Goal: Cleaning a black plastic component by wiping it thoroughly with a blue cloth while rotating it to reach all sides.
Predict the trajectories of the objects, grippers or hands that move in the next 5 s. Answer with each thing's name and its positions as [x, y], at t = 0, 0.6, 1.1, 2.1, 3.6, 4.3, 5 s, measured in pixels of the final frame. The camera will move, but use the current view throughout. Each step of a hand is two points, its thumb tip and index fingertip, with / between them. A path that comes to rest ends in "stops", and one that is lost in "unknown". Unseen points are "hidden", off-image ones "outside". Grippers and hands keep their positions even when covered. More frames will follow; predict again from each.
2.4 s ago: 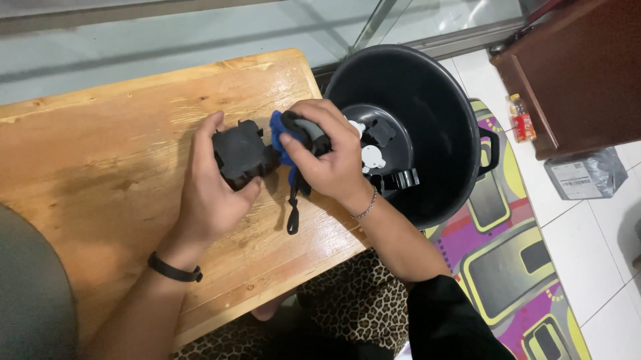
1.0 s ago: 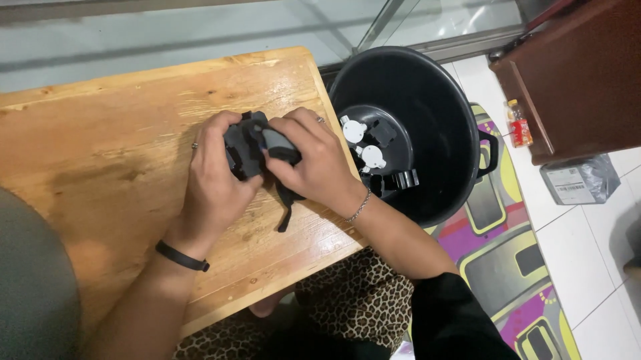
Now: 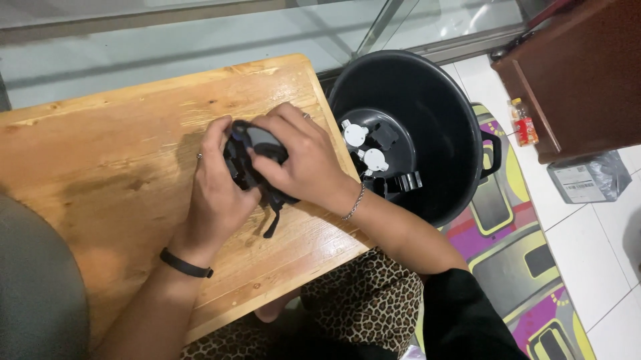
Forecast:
black plastic component: [239, 160] [239, 149] [236, 149] [236, 158] [240, 143] [244, 143] [234, 144]
blue and grey cloth: [265, 152] [256, 187] [260, 171] [262, 162] [277, 166] [282, 175] [256, 177]
left hand: [260, 171]/[230, 120] [256, 174]/[222, 123] [251, 173]/[227, 120] [246, 171]/[234, 121] [239, 175]/[228, 119] [234, 177]/[233, 121] [244, 159]/[228, 124]
right hand: [250, 151]/[250, 125] [243, 192]/[233, 174] [244, 177]/[238, 149] [249, 164]/[246, 141] [269, 170]/[257, 147] [272, 181]/[261, 160] [242, 192]/[240, 157]

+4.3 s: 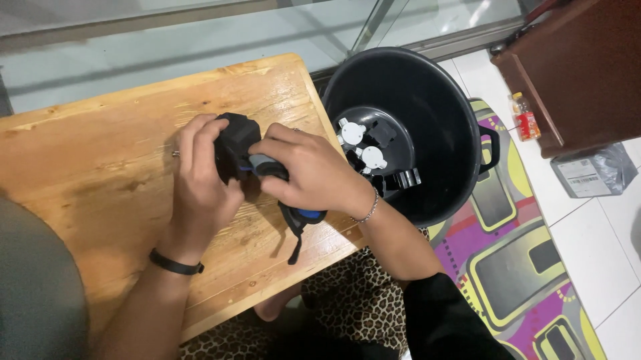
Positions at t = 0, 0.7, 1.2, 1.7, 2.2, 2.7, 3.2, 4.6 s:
black plastic component: [236, 143] [227, 144] [237, 149] [231, 153] [236, 157] [232, 145] [232, 142] [237, 150]
blue and grey cloth: [274, 174] [249, 177] [275, 129] [268, 145] [271, 140] [255, 178] [254, 176] [289, 138]
left hand: [228, 177]/[224, 122] [238, 159]/[219, 125] [240, 170]/[219, 121] [259, 173]/[225, 121] [257, 181]/[234, 122] [245, 191]/[227, 117] [245, 194]/[221, 118] [251, 177]/[211, 115]
right hand: [264, 180]/[253, 159] [235, 191]/[232, 157] [261, 126]/[263, 99] [249, 152]/[253, 114] [250, 145]/[256, 115] [238, 184]/[233, 161] [244, 181]/[237, 160] [279, 139]/[273, 121]

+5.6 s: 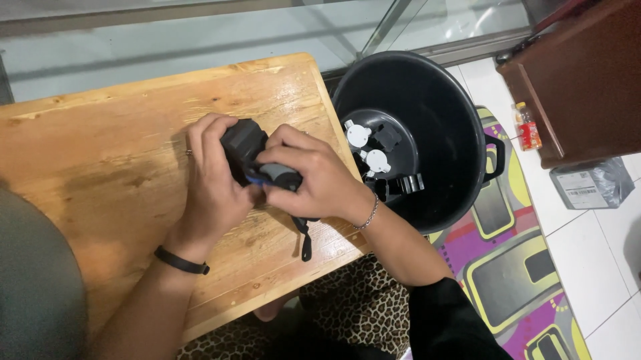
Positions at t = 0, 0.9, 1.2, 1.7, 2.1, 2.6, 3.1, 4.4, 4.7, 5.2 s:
black plastic component: [243, 147] [236, 141] [236, 141] [228, 136] [232, 137] [238, 138] [233, 139] [244, 138] stops
blue and grey cloth: [278, 178] [285, 152] [285, 151] [276, 162] [279, 159] [283, 166] [278, 160] [283, 157] [283, 153] [289, 153]
left hand: [268, 178]/[234, 120] [254, 168]/[241, 115] [253, 167]/[241, 113] [250, 156]/[227, 106] [247, 156]/[231, 107] [257, 163]/[221, 97] [263, 174]/[220, 111] [252, 171]/[240, 115] stops
right hand: [261, 186]/[256, 166] [265, 157]/[264, 134] [269, 155]/[265, 129] [263, 171]/[253, 144] [267, 167]/[259, 142] [267, 174]/[256, 150] [261, 167]/[258, 143] [268, 158]/[266, 137] [267, 154]/[266, 133] [271, 156]/[273, 138]

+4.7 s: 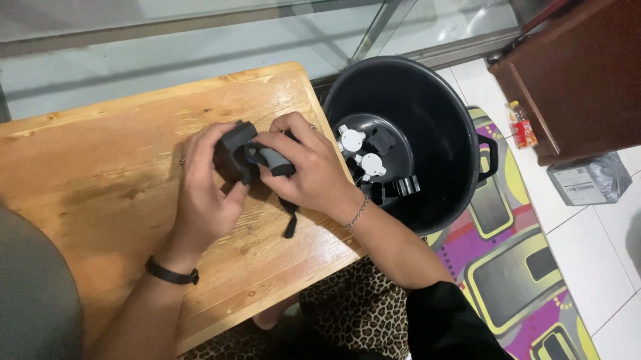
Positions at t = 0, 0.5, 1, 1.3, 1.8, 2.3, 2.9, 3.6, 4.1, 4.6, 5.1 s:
black plastic component: [233, 150] [238, 149] [232, 153] [217, 154] [215, 166] [214, 157] [224, 149] [225, 150] [230, 159] [220, 155] [233, 152]
blue and grey cloth: [272, 161] [279, 161] [278, 148] [277, 156] [250, 163] [236, 172] [237, 184] [237, 186] [258, 163] [249, 168] [246, 170]
left hand: [245, 181]/[230, 123] [245, 180]/[230, 124] [239, 181]/[216, 127] [231, 180]/[197, 115] [237, 189]/[200, 137] [238, 181]/[208, 136] [235, 176]/[218, 132] [239, 175]/[220, 136] [237, 177]/[222, 136] [238, 177]/[209, 134] [238, 179]/[226, 134]
right hand: [257, 163]/[255, 142] [261, 164]/[262, 147] [263, 144]/[263, 125] [254, 161]/[269, 134] [244, 173]/[234, 142] [224, 182]/[225, 152] [223, 196]/[225, 164] [226, 199]/[220, 169] [249, 150]/[251, 144] [240, 174]/[235, 148] [237, 175]/[234, 151]

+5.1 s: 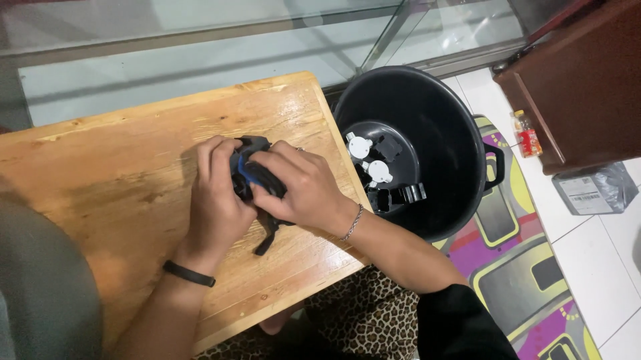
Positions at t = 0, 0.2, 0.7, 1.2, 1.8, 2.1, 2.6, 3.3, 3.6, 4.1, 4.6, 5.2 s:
black plastic component: [246, 160] [248, 157] [240, 165] [243, 169] [237, 164] [237, 161] [243, 165] [245, 168] [247, 161] [242, 163] [245, 161] [234, 164]
blue and grey cloth: [260, 178] [260, 191] [267, 175] [271, 175] [263, 178] [260, 192] [277, 162] [276, 164] [267, 176] [271, 171] [269, 178] [273, 167]
left hand: [251, 186]/[241, 143] [248, 189]/[245, 144] [253, 182]/[235, 143] [256, 181]/[237, 148] [247, 188]/[227, 146] [245, 194]/[222, 143] [257, 183]/[239, 142] [258, 173]/[247, 140] [257, 177]/[247, 142] [256, 179]/[242, 141] [253, 179]/[243, 142] [243, 184]/[222, 140]
right hand: [251, 183]/[249, 160] [245, 194]/[239, 172] [255, 180]/[253, 159] [257, 181]/[254, 155] [253, 186]/[248, 162] [251, 197]/[243, 177] [265, 165]/[264, 142] [262, 168]/[261, 143] [255, 181]/[248, 158] [262, 173]/[254, 153] [257, 183]/[250, 159] [263, 172]/[260, 151]

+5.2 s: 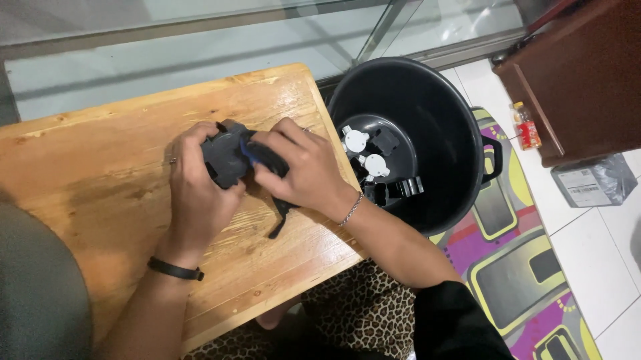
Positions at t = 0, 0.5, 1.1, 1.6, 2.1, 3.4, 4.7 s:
black plastic component: [225, 156] [230, 158] [225, 142] [225, 145] [216, 142] [223, 143] [220, 156]
blue and grey cloth: [265, 159] [266, 165] [271, 155] [257, 172] [261, 174] [252, 185] [269, 173]
left hand: [236, 177]/[212, 132] [240, 182]/[224, 134] [249, 170]/[201, 116] [235, 174]/[217, 120] [218, 179]/[227, 123] [231, 161]/[223, 128] [234, 172]/[223, 126]
right hand: [255, 164]/[252, 142] [252, 169]/[250, 148] [259, 157]/[256, 129] [248, 180]/[238, 148] [249, 188]/[236, 139] [249, 194]/[226, 158] [260, 182]/[241, 150]

